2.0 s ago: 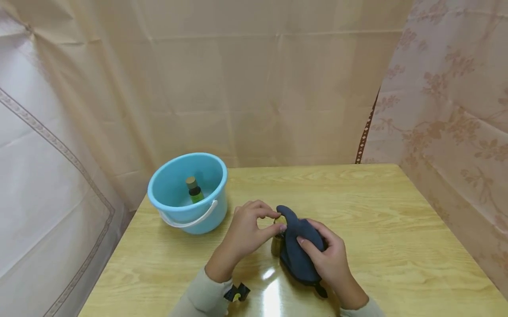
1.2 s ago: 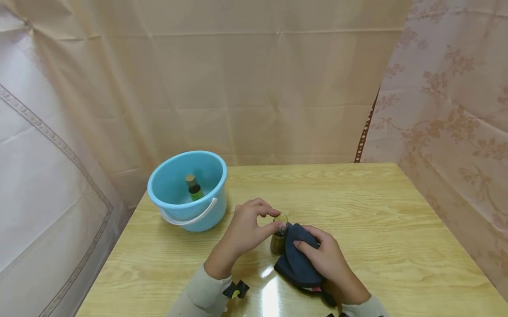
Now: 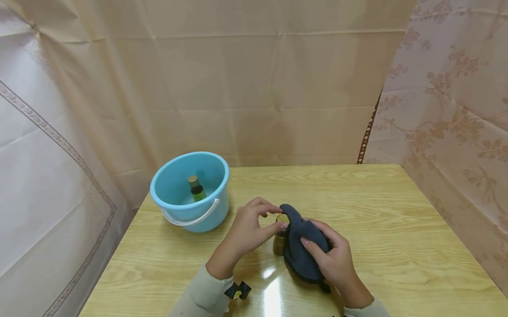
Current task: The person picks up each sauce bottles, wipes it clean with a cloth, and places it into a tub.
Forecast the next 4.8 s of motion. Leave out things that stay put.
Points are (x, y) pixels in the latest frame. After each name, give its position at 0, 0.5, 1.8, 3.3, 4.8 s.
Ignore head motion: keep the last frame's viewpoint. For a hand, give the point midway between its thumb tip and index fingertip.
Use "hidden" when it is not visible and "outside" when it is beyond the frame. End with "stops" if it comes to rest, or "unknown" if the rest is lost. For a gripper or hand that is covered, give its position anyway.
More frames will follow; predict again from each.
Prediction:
dark navy cloth pouch: (303, 247) (301, 252) (301, 248) (300, 258) (299, 259)
right hand: (304, 229) (299, 231) (302, 229) (296, 234) (295, 237)

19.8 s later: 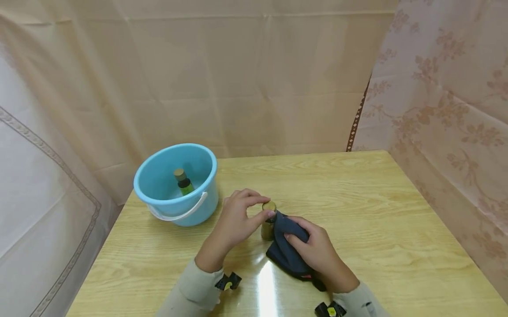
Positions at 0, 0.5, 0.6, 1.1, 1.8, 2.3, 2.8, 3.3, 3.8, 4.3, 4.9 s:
dark navy cloth pouch: (290, 247) (289, 247) (289, 245) (292, 235) (290, 242) (290, 246) (291, 240) (292, 235) (291, 240) (290, 245) (292, 237)

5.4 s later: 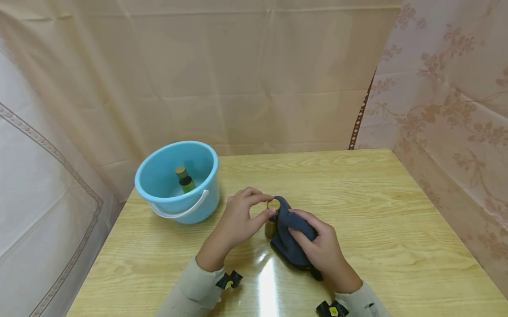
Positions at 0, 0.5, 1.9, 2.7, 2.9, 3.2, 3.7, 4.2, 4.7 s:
dark navy cloth pouch: (294, 235) (292, 238) (315, 234) (337, 231) (337, 232) (333, 241) stops
left hand: (276, 205) (275, 205) (274, 205) (272, 202) (261, 196) (226, 179) (171, 162) (171, 170) (170, 174)
right hand: (290, 220) (288, 221) (316, 210) (347, 211) (346, 209) (327, 201) (288, 197) (271, 204) (270, 213)

